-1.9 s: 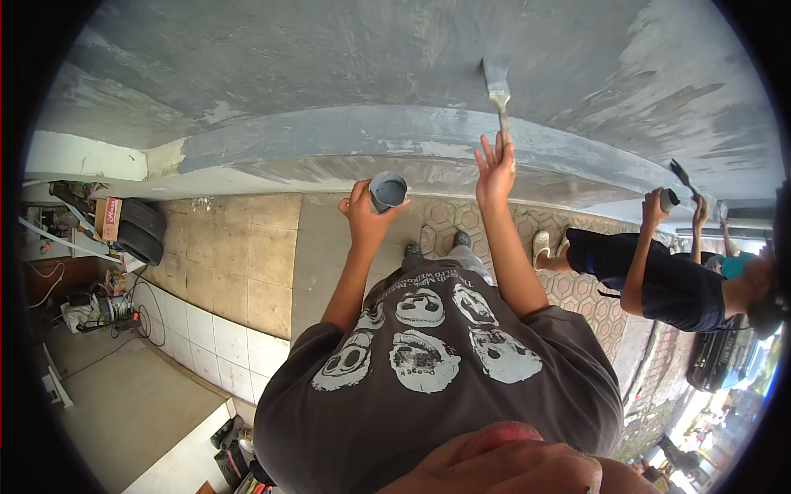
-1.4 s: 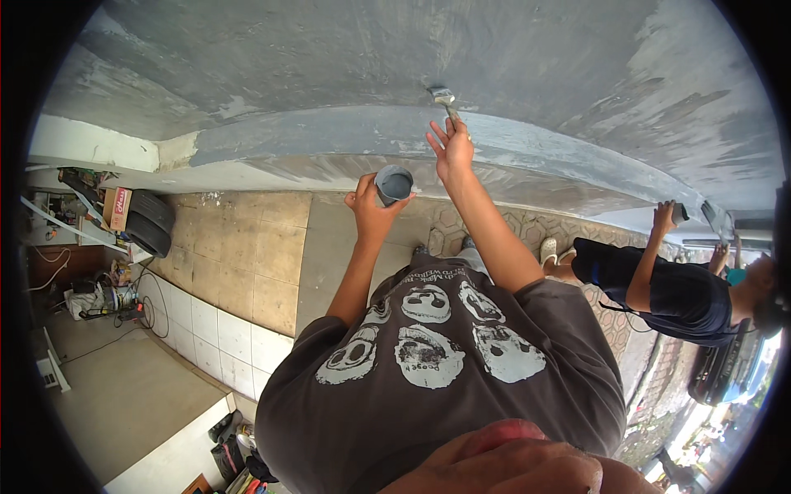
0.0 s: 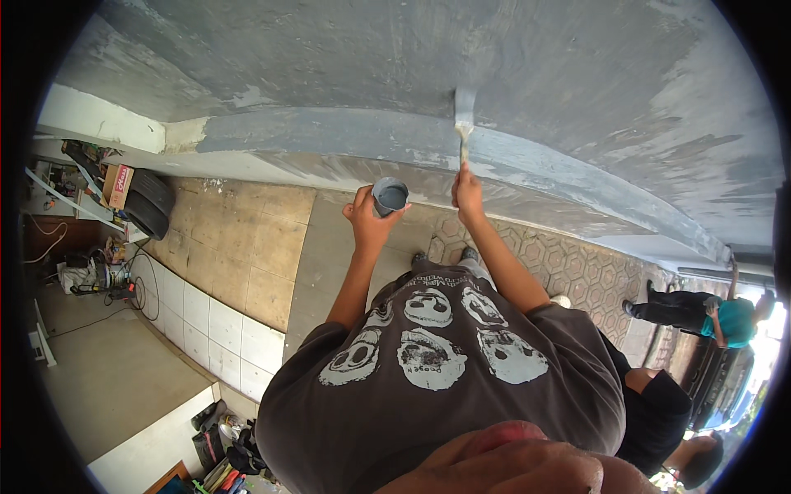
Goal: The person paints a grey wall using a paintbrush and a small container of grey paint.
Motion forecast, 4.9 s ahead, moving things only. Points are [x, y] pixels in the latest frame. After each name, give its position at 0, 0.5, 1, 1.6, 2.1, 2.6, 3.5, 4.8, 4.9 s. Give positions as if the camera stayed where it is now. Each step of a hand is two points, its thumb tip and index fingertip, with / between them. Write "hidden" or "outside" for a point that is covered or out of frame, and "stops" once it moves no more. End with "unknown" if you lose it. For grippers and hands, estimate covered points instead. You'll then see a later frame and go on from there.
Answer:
paintbrush with pale handle: [463, 131] [470, 69] [454, 131] [465, 155] [445, 147] [503, 153] [447, 160] [523, 190] [520, 198]
small cup of grey paint: [389, 196] [389, 192] [389, 195] [389, 201] [397, 197] [398, 195] [411, 192] stops
left hand: [408, 208]/[384, 191] [408, 203]/[384, 185] [406, 207]/[384, 190] [408, 212]/[385, 195] [414, 210]/[393, 192] [416, 208]/[393, 190] [429, 206]/[407, 187] stops
right hand: [467, 164]/[456, 181] [470, 133]/[455, 151] [456, 156]/[447, 174] [467, 185]/[462, 194] [458, 179]/[464, 173] [491, 179]/[497, 176] [479, 188]/[482, 178] [567, 190]/[557, 192] [579, 188]/[565, 188]

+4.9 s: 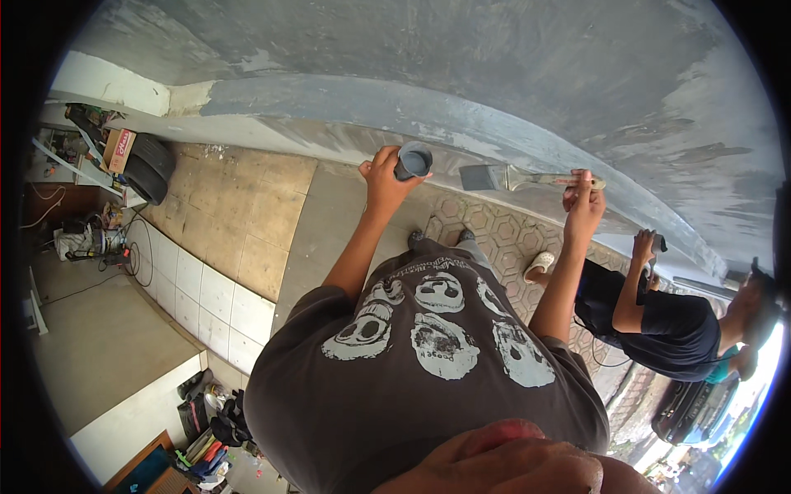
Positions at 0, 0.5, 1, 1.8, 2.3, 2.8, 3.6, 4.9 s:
paintbrush with pale handle: [525, 178] [488, 171] [458, 181] [466, 179] [471, 181] [470, 187] [470, 194] [479, 176]
small cup of grey paint: [413, 162] [422, 166] [440, 187] [445, 187] [444, 189] [444, 190] [440, 192] [436, 185]
left hand: [428, 177]/[407, 154] [432, 184]/[417, 153] [446, 204]/[437, 172] [450, 203]/[442, 174] [453, 206]/[443, 179] [454, 210]/[444, 182] [452, 209]/[439, 183] [450, 205]/[433, 178]
right hand: [586, 174]/[571, 173] [547, 166]/[536, 168] [465, 172]/[471, 175] [466, 176]/[469, 174] [473, 182]/[474, 175] [475, 188]/[477, 184] [480, 185]/[481, 186] [496, 173]/[493, 179]

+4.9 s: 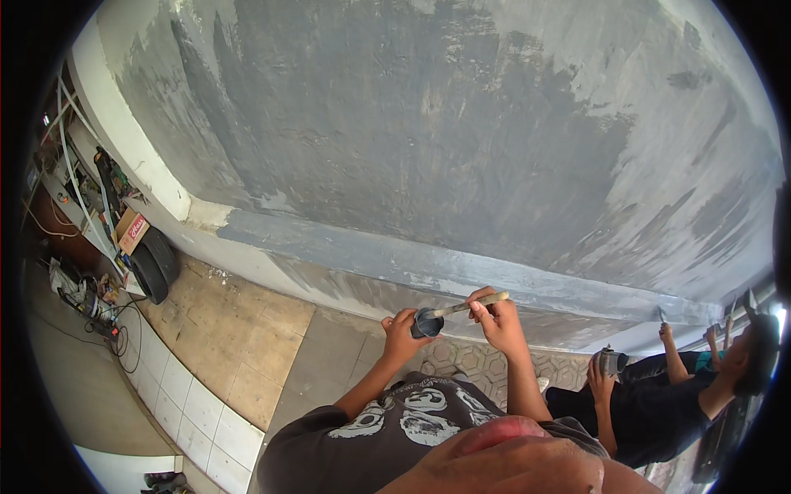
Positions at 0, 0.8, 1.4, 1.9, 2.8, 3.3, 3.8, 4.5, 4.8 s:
paintbrush with pale handle: [460, 308] [453, 320] [464, 322] [444, 383] [228, 380] [147, 331] [140, 330] [148, 281] [148, 257]
small cup of grey paint: [426, 324] [428, 327] [435, 334] [427, 364] [257, 373] [176, 343] [173, 349] [174, 306] [174, 287]
left hand: [439, 339]/[424, 318] [436, 338]/[423, 317] [442, 348]/[432, 326] [429, 380]/[425, 354] [263, 389]/[255, 366] [184, 353]/[175, 338] [180, 358]/[172, 344] [180, 315]/[174, 302] [179, 294]/[172, 281]
right hand: [473, 302]/[471, 309] [465, 309]/[468, 317] [487, 320]/[485, 319] [455, 386]/[458, 384] [229, 379]/[238, 380] [145, 326]/[150, 327] [138, 322]/[145, 324] [148, 270]/[153, 275] [149, 251]/[153, 255]

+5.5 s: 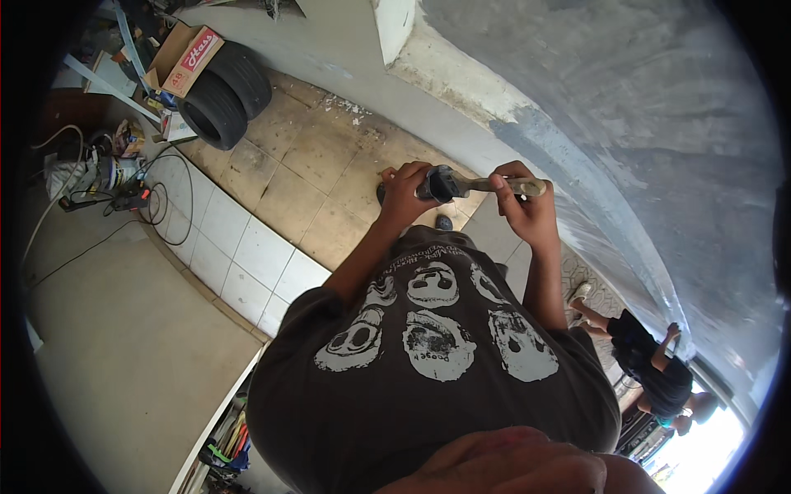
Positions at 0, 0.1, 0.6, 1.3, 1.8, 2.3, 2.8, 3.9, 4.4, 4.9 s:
paintbrush with pale handle: [482, 184] [479, 167] [447, 132] [420, 125] [417, 122] [423, 125] [606, 3] hidden hidden hidden
small cup of grey paint: [436, 184] [430, 165] [419, 135] [405, 135] [401, 131] [396, 124] [377, 129] [368, 129] [372, 125] [377, 122]
left hand: [444, 203]/[435, 172] [437, 187]/[427, 155] [421, 156]/[418, 123] [410, 156]/[404, 123] [404, 151]/[393, 119] [404, 146]/[396, 117] [388, 149]/[374, 120] [383, 149]/[366, 122] [387, 145]/[370, 117] [390, 143]/[374, 117]
right hand: [491, 180]/[492, 184] [495, 161]/[494, 169] [456, 135]/[456, 137] [429, 131]/[432, 129] [422, 134]/[425, 127] [436, 126]/[438, 124] [634, 53]/[635, 49] unknown

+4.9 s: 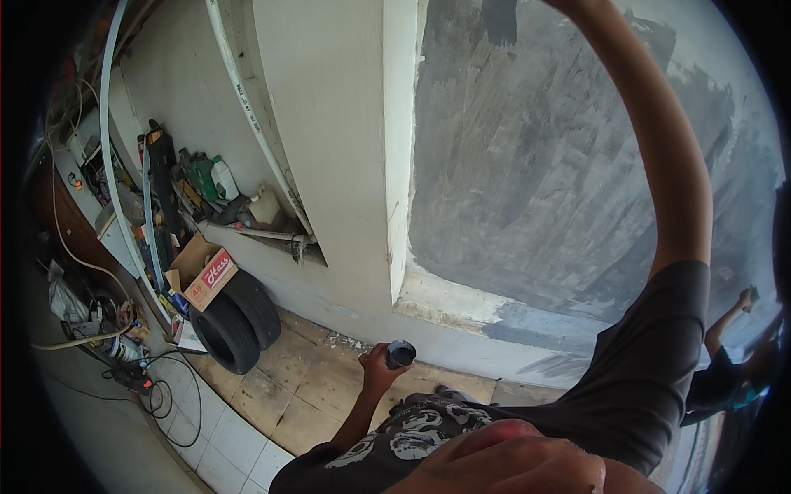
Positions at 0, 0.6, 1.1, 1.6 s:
right hand: outside outside [444, 16]/[464, 13] unknown

